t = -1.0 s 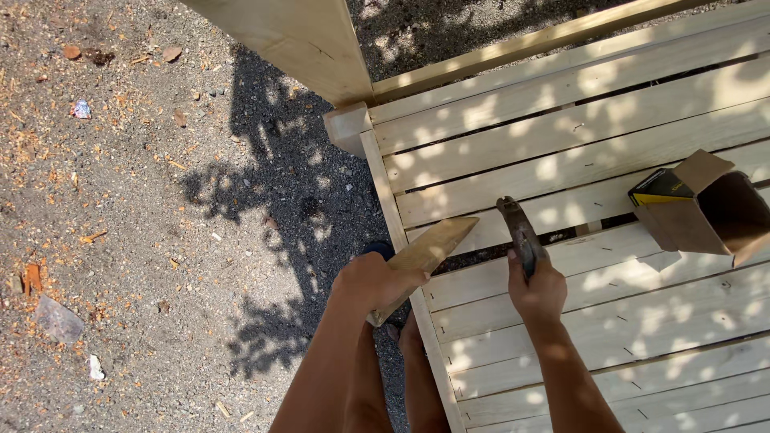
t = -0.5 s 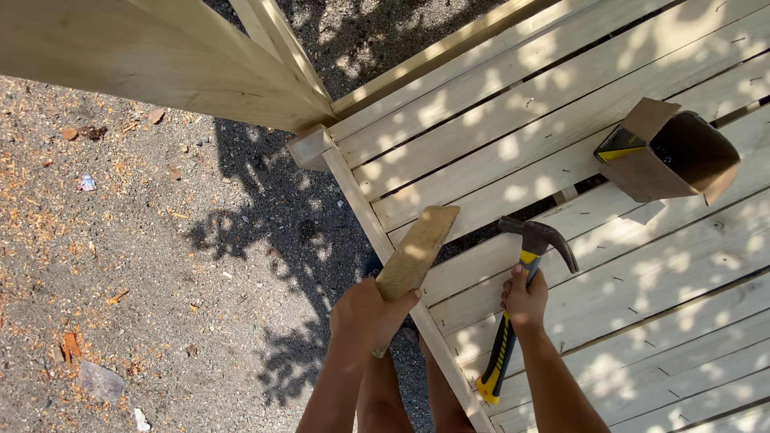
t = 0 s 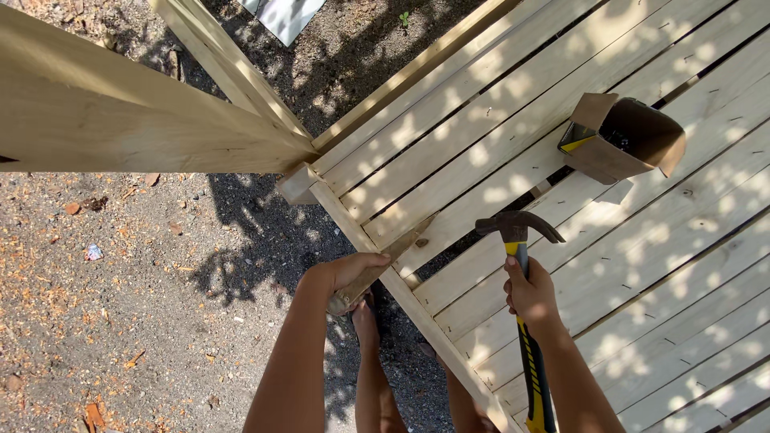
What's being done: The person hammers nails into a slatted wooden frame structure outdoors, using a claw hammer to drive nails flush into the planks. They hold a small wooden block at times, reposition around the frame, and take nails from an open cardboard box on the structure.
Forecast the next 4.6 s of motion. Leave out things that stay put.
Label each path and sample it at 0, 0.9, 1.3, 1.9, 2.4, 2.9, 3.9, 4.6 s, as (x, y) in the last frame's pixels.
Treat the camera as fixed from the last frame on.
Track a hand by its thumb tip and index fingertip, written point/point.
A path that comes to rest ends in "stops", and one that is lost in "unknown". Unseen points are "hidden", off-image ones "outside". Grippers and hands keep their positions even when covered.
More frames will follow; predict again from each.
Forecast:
claw hammer with yellow and black handle: (516, 255) (492, 322) (490, 322) (489, 314) (492, 297) (487, 285) (506, 291) (440, 269)
wedge-shaped wooden block: (377, 269) (381, 272) (384, 268) (383, 257) (405, 251) (401, 244) (399, 226) (399, 212)
left hand: (389, 258)/(381, 281) (389, 274)/(388, 269) (404, 266)/(390, 264) (400, 259)/(385, 253) (413, 265)/(387, 254) (405, 264)/(388, 241) (407, 241)/(396, 219) (407, 229)/(396, 216)
right hand: (508, 256)/(506, 271) (481, 323)/(479, 338) (479, 329)/(490, 340) (481, 326)/(493, 337) (485, 314)/(497, 317) (486, 306)/(498, 305) (502, 303)/(508, 300) (440, 288)/(455, 289)

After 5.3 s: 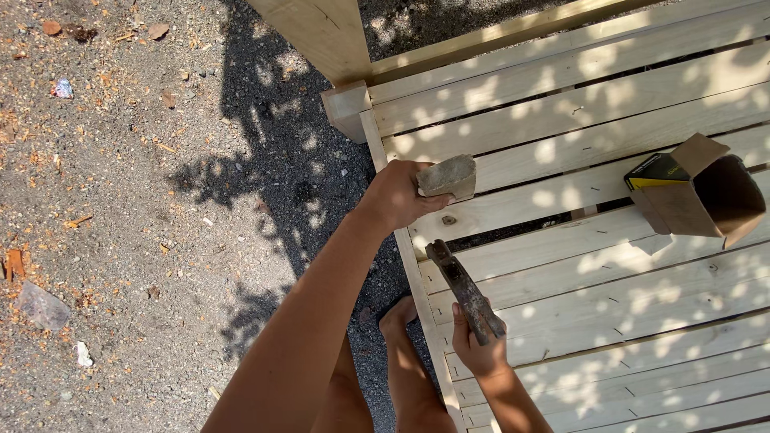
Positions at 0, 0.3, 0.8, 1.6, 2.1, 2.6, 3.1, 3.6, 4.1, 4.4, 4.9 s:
claw hammer with yellow and black handle: (472, 306) (464, 260) (465, 261) (437, 258) (507, 332) (509, 306) (505, 303) (509, 305) (517, 302) stops
wedge-shaped wooden block: (449, 178) (449, 177) (452, 166) (451, 170) (380, 153) (375, 262) (414, 309) (419, 302) (427, 311) (393, 272) (423, 333)
left hand: (451, 204)/(441, 183) (450, 202)/(438, 177) (452, 197)/(433, 172) (451, 197)/(431, 170) (391, 182)/(385, 161) (378, 280)/(374, 261) (406, 327)/(417, 291) (412, 325)/(417, 291) (418, 335)/(424, 299) (394, 296)/(383, 281) (416, 353)/(422, 320)
right hand: (447, 290)/(454, 292) (451, 274)/(458, 271) (446, 268)/(453, 267) (444, 276)/(458, 278) (491, 336)/(493, 351) (499, 322)/(504, 333) (496, 320)/(497, 328) (500, 319)/(502, 329) (509, 316)/(508, 323) stops

